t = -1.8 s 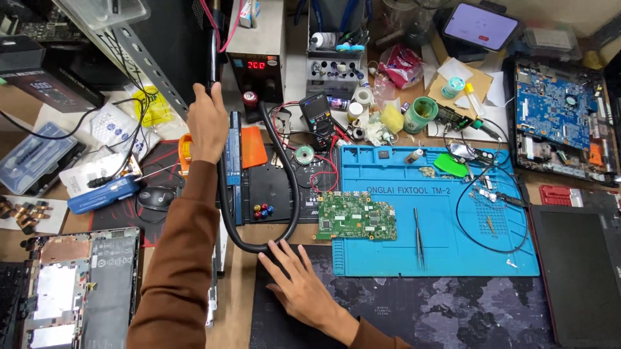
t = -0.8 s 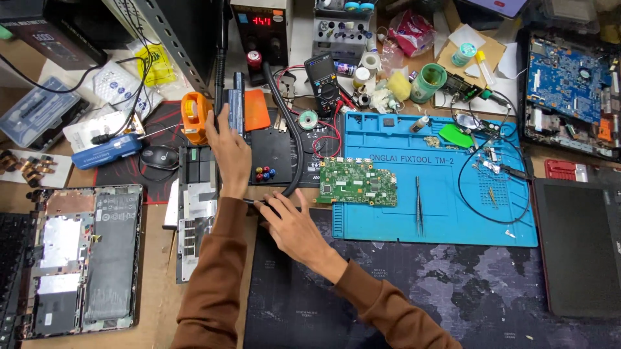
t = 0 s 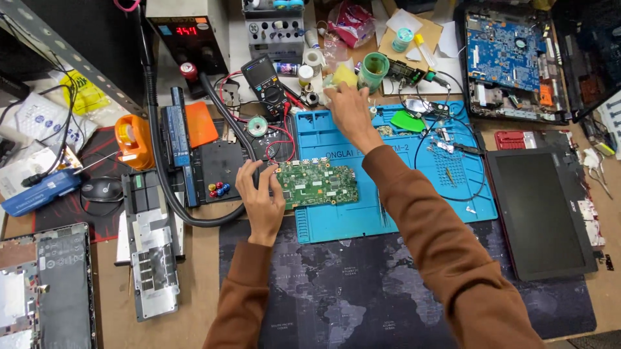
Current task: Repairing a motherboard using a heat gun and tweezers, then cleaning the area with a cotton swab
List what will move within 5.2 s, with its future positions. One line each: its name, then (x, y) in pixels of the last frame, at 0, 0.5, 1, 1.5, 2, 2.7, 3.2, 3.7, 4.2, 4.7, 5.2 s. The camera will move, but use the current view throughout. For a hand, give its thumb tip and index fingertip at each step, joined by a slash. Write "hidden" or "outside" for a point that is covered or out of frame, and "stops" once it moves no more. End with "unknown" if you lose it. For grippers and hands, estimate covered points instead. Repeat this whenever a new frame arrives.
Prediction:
green motherboard: (314, 185) (327, 187) (327, 187) (320, 187) stops
white cotton wad: (331, 89) (332, 154) (345, 186) (338, 200) (336, 202) (335, 203) (344, 194) (333, 202) (344, 192) (331, 203) (356, 181)
left hand: (268, 175)/(275, 167) (321, 185)/(320, 168) (342, 186)/(334, 184) (285, 177)/(287, 172) (279, 181)/(286, 169) (275, 185)/(287, 172) stops
right hand: (328, 104)/(326, 95) (336, 150)/(335, 146) (346, 197)/(341, 182) (341, 199)/(337, 198) (346, 206)/(333, 202) (346, 202)/(337, 202) (353, 194)/(344, 191) (339, 206)/(331, 206) (351, 191)/(344, 188) (336, 205)/(331, 208) (364, 180)/(356, 178)

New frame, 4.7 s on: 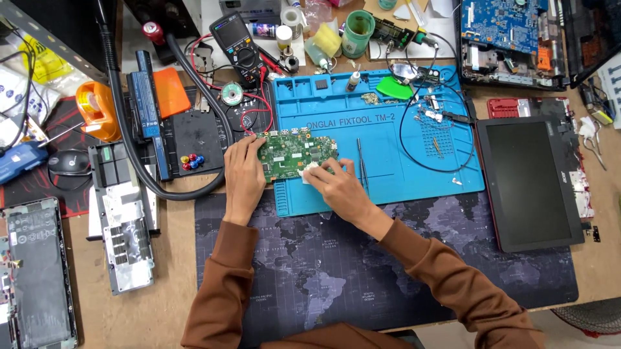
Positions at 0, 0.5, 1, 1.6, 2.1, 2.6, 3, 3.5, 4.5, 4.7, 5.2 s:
white cotton wad: (309, 174) (334, 149) (307, 173) (308, 174) (310, 175) (311, 164) (303, 157) (307, 175) (315, 159) (307, 177) (310, 174)
right hand: (315, 176)/(310, 179) (342, 148)/(334, 146) (313, 172)/(314, 176) (313, 175)/(312, 178) (318, 175)/(316, 177) (315, 163)/(312, 163) (307, 159)/(308, 159) (311, 177)/(310, 179) (320, 161)/(322, 163) (310, 182)/(311, 182) (315, 173)/(315, 172)

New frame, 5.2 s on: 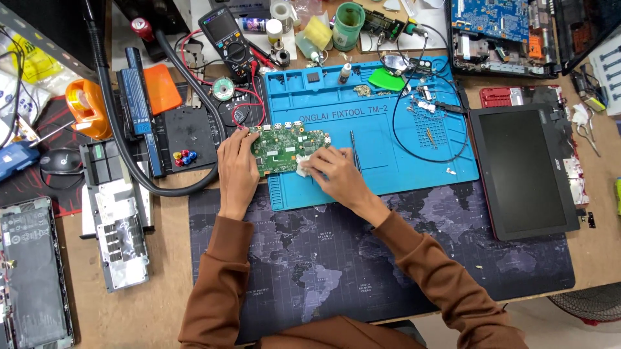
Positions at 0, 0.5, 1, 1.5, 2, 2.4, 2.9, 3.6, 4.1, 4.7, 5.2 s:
white cotton wad: (303, 167) (326, 129) (304, 163) (332, 129) (326, 134) (310, 150) (301, 171) (300, 171) (299, 168) (295, 165) (303, 162)
right hand: (308, 166)/(308, 165) (332, 128)/(328, 124) (307, 164)/(308, 166) (336, 125)/(334, 124) (332, 130)/(330, 130) (313, 145)/(310, 143) (303, 170)/(305, 173) (301, 171)/(302, 173) (300, 170)/(300, 170) (296, 167)/(296, 167) (307, 165)/(305, 165)

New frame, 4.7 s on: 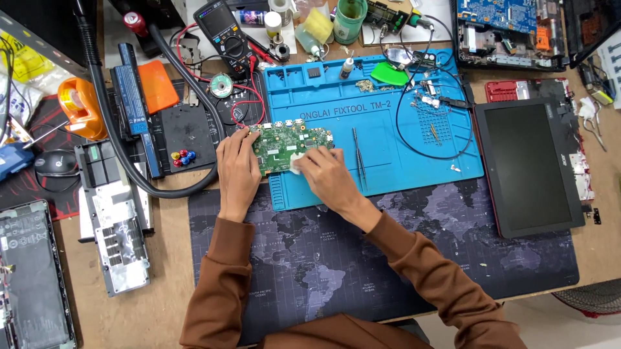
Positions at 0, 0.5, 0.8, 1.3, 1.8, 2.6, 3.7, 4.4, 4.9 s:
green motherboard: (290, 146) (290, 147) (291, 148) (289, 147) (290, 147) (293, 147) (288, 148) (148, 235) outside
white cotton wad: (296, 163) (305, 160) (303, 162) (315, 151) (296, 163) (375, 139) (384, 140) stops
left hand: (248, 147)/(259, 133) (248, 149)/(257, 134) (248, 149)/(258, 134) (248, 148)/(258, 134) (247, 149)/(257, 134) (248, 151)/(257, 135) (241, 156)/(249, 141) (93, 267)/(86, 249) outside
right hand: (298, 166)/(298, 166) (309, 163)/(307, 164) (305, 165)/(305, 165) (318, 154)/(317, 152) (297, 167)/(300, 167) (384, 142)/(381, 136) (335, 147)/(330, 136) (230, 221)/(212, 212) outside

